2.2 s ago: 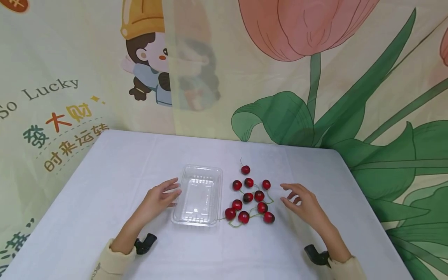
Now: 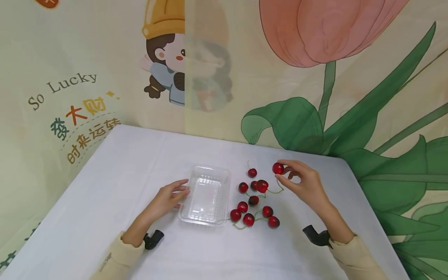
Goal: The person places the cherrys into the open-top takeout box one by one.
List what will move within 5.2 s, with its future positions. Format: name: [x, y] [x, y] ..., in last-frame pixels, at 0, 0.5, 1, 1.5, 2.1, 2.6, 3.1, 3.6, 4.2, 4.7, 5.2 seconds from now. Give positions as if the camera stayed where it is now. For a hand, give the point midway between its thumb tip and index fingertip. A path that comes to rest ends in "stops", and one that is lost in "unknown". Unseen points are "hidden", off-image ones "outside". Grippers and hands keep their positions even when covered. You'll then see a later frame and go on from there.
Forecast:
pair of red cherries joined at the stem: [270, 177] [231, 181] [204, 200] [196, 206] stops
pair of red cherries joined at the stem: [270, 217] [270, 217] [270, 217] [270, 217] [270, 217] [270, 217] [270, 217] [271, 216] [270, 216] [272, 208] [252, 195]
right hand: [277, 172] [235, 174] [204, 192] [194, 200] [193, 202] [224, 182] [270, 193] [274, 219] [273, 222] [276, 215] [256, 201]

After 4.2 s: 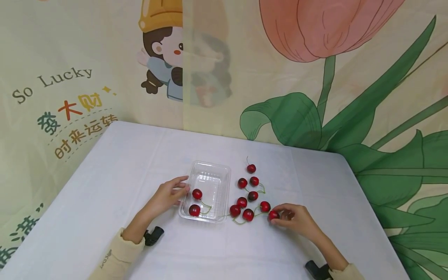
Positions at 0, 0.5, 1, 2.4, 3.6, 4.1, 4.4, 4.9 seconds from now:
pair of red cherries joined at the stem: [270, 212] [272, 204] [251, 191] [208, 204] stops
right hand: [272, 218] [276, 211] [256, 198] [210, 207] [208, 209] [223, 194] [246, 185] [267, 190]

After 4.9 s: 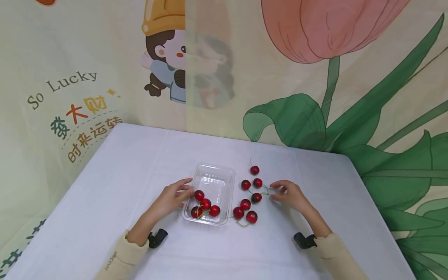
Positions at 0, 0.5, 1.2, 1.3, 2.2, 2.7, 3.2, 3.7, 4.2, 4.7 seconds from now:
pair of red cherries joined at the stem: [257, 191] [257, 191] [262, 193] [263, 191] [239, 175] [213, 190] [209, 195] [210, 200] [211, 200] [214, 199]
right hand: [270, 192] [265, 189] [272, 189] [274, 187] [251, 171] [222, 183] [216, 187] [212, 188] [212, 190] [223, 186]

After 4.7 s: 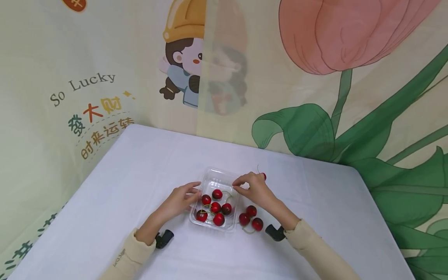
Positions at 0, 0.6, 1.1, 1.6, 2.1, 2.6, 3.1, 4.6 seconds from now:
single red cherry: [264, 177] [264, 177] [264, 177] [263, 178] [265, 176] [248, 181] [227, 196] [224, 199]
right hand: [232, 189] [259, 186] [262, 176] [261, 178] [263, 176] [246, 182] [223, 198] [225, 196]

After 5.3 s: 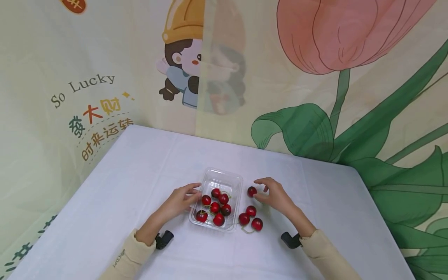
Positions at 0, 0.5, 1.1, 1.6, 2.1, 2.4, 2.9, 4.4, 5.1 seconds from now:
single red cherry: [252, 191] [252, 191] [254, 188] [245, 181] [223, 195] [216, 199] [215, 200] [229, 192] [229, 192]
right hand: [253, 190] [249, 192] [251, 190] [243, 184] [220, 197] [212, 201] [211, 202] [250, 218] [249, 219]

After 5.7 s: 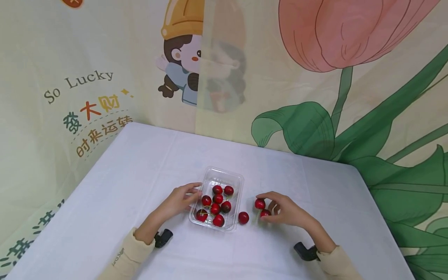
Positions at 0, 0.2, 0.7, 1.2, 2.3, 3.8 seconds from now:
pair of red cherries joined at the stem: [262, 209] [261, 201] [235, 198] [215, 202] [218, 206] [219, 206]
right hand: [258, 210] [257, 202] [230, 198] [210, 203] [215, 203] [243, 219]

